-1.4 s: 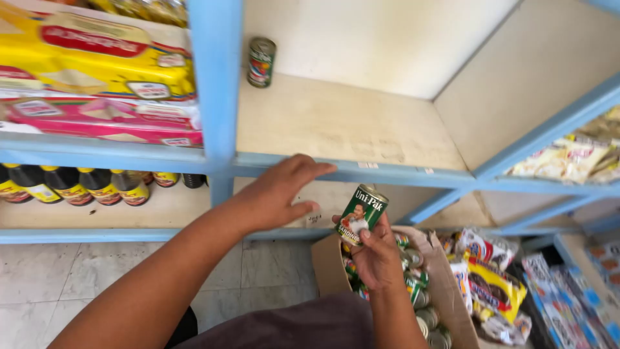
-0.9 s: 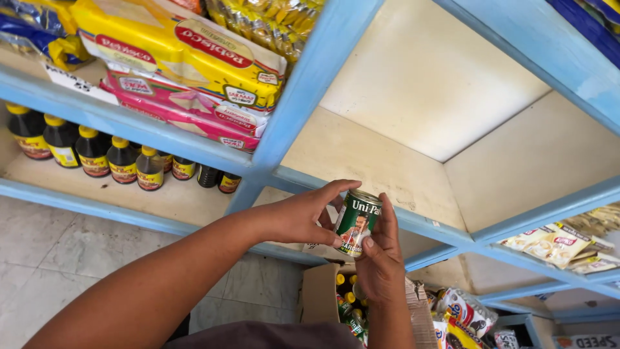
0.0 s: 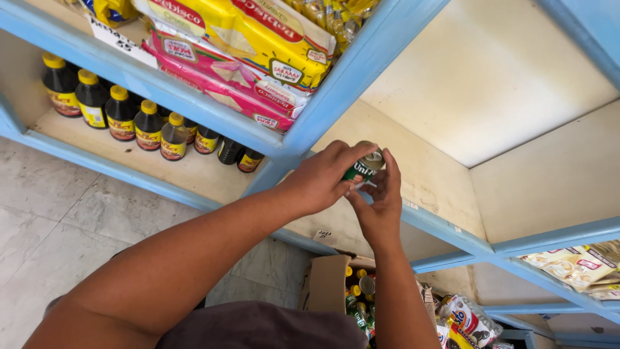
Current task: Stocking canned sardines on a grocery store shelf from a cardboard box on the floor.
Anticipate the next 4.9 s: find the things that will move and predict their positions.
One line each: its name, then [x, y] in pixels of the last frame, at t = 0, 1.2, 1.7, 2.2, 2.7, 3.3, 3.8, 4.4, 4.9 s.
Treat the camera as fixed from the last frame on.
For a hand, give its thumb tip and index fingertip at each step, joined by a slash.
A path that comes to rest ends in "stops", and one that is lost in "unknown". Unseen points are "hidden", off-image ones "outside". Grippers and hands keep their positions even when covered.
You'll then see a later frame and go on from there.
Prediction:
green Uni-Pak sardine can: [363, 168] [369, 123] [375, 120] [384, 119] [370, 108] hidden hidden hidden hidden
left hand: [356, 185]/[373, 146] [348, 157]/[372, 126] [341, 165]/[366, 131] [344, 169]/[361, 149] [346, 165]/[354, 135] [347, 168]/[358, 130] [348, 170]/[363, 133] [350, 168]/[361, 134] [350, 170]/[365, 140]
right hand: [349, 192]/[386, 153] [351, 160]/[360, 143] [351, 150]/[359, 137] [356, 162]/[359, 156] [350, 139]/[352, 140] [340, 117]/[350, 122] [342, 101]/[353, 104] [342, 95]/[354, 97] [335, 97]/[358, 84]

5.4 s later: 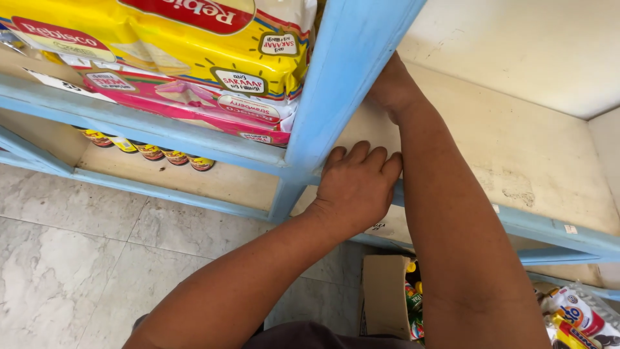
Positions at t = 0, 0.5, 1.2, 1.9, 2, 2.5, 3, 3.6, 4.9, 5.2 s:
green Uni-Pak sardine can: hidden hidden outside [493, 270] [466, 235] [455, 263] [458, 259] [433, 265] [419, 256] [418, 255]
left hand: [386, 184]/[391, 167] [393, 190]/[413, 172] [370, 189]/[393, 181] [421, 229]/[450, 216] [430, 240]/[464, 225] [421, 267]/[471, 231] [426, 299]/[483, 227] [399, 295]/[463, 237] [386, 286]/[440, 231] [388, 282]/[438, 230]
right hand: [341, 73]/[363, 45] [444, 186]/[445, 164] outside [508, 310]/[497, 262] [474, 268]/[462, 224] [467, 297]/[485, 240] [445, 294]/[489, 253] [411, 292]/[464, 235] [399, 289]/[454, 237] [396, 286]/[454, 239]

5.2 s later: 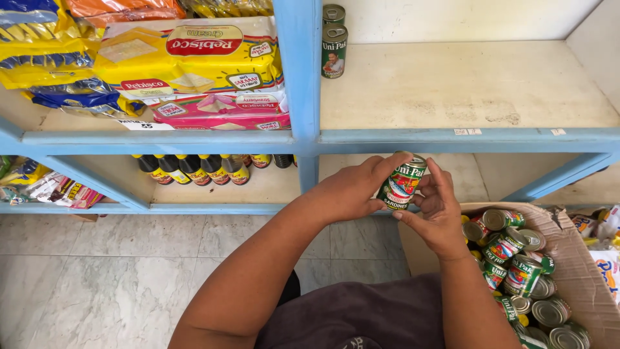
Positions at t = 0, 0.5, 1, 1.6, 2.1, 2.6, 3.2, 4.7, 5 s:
green Uni-Pak sardine can: [402, 181] [396, 137] [347, 102] [334, 88] [331, 84] [331, 75] [320, 73] [323, 67] [336, 66]
left hand: [385, 211]/[408, 154] [382, 176]/[396, 121] [339, 138]/[340, 86] [336, 142]/[337, 92] [344, 147]/[339, 98] [352, 147]/[329, 96] [358, 118]/[323, 84] [355, 130]/[342, 93] [376, 159]/[385, 130]
right hand: [395, 215]/[426, 159] [388, 171]/[419, 115] [346, 136]/[353, 84] [334, 115]/[332, 75] [329, 103]/[323, 63] [337, 98]/[344, 76] [332, 97]/[338, 72] [349, 87]/[344, 69] [390, 147]/[389, 137]

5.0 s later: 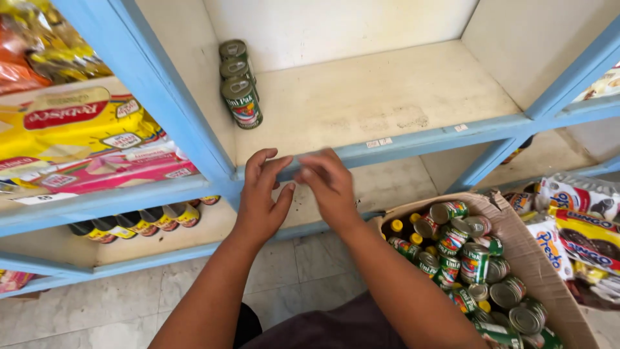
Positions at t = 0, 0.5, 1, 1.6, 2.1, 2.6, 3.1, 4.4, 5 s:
green Uni-Pak sardine can: hidden [466, 222] [470, 231] [313, 225] [319, 223] [319, 216] [324, 210] [322, 213] [319, 216]
left hand: [291, 187]/[290, 159] [305, 198]/[315, 179] [304, 200]/[314, 186] [296, 220]/[306, 178] [304, 241]/[318, 203] [298, 229]/[320, 206] [299, 230]/[320, 217] [299, 228]/[323, 202] [302, 231]/[322, 209]
right hand: [305, 171]/[300, 162] [461, 221]/[473, 213] [453, 235]/[470, 229] [328, 210]/[307, 216] [315, 233]/[315, 205] [314, 224]/[319, 196] [317, 216]/[328, 193] [313, 222]/[323, 195] [312, 224]/[320, 197]

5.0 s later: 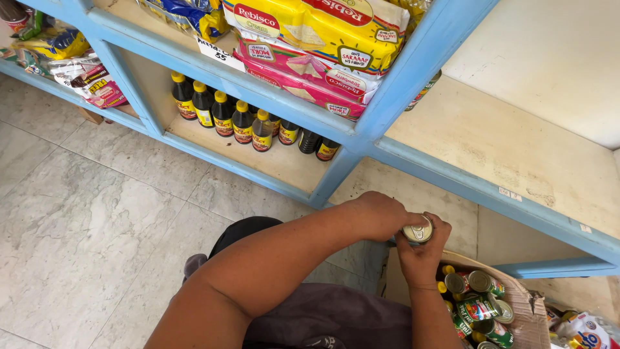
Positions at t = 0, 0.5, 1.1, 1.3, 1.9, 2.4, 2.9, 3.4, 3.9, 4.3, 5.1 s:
green Uni-Pak sardine can: [416, 230] [414, 229] [414, 233] [415, 233] [414, 239] [417, 242] [417, 243] [418, 243] [449, 230] [455, 160] [433, 120]
left hand: [394, 232]/[424, 226] [389, 236]/[418, 238] [400, 231]/[430, 219] [398, 237]/[433, 213] [398, 246]/[426, 216] [403, 243]/[425, 217] [401, 247]/[428, 218] [403, 253]/[436, 220] [434, 236]/[471, 206] [430, 173]/[466, 145] [410, 141]/[442, 113]
right hand: [398, 232]/[426, 214] [399, 233]/[423, 213] [409, 229]/[432, 210] [417, 226]/[429, 212] [439, 227]/[425, 216] [448, 227]/[428, 216] [447, 227]/[429, 217] [448, 230]/[443, 213] [446, 256]/[479, 211] [439, 182]/[474, 145] [419, 140]/[446, 111]

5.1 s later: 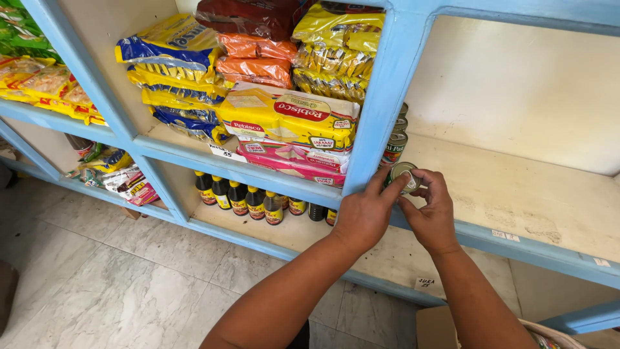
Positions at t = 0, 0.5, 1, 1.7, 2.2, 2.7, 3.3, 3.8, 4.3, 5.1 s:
green Uni-Pak sardine can: [402, 180] [397, 171] [391, 164] [394, 163] [391, 168] stops
green Uni-Pak sardine can: hidden hidden hidden hidden hidden outside outside outside [452, 293] [421, 226]
left hand: [389, 200]/[407, 174] [383, 202]/[400, 166] [384, 216]/[403, 182] [392, 224]/[398, 182] [397, 244]/[409, 200] [397, 245]/[408, 201] [394, 243]/[404, 200] [398, 247]/[410, 210] [422, 294]/[456, 260] [416, 249]/[429, 216]
right hand: [399, 198]/[414, 171] [395, 192]/[409, 164] [396, 181]/[402, 150] [400, 184]/[406, 144] [422, 285]/[424, 271] outside outside outside [460, 312]/[470, 268] [429, 245]/[439, 218]

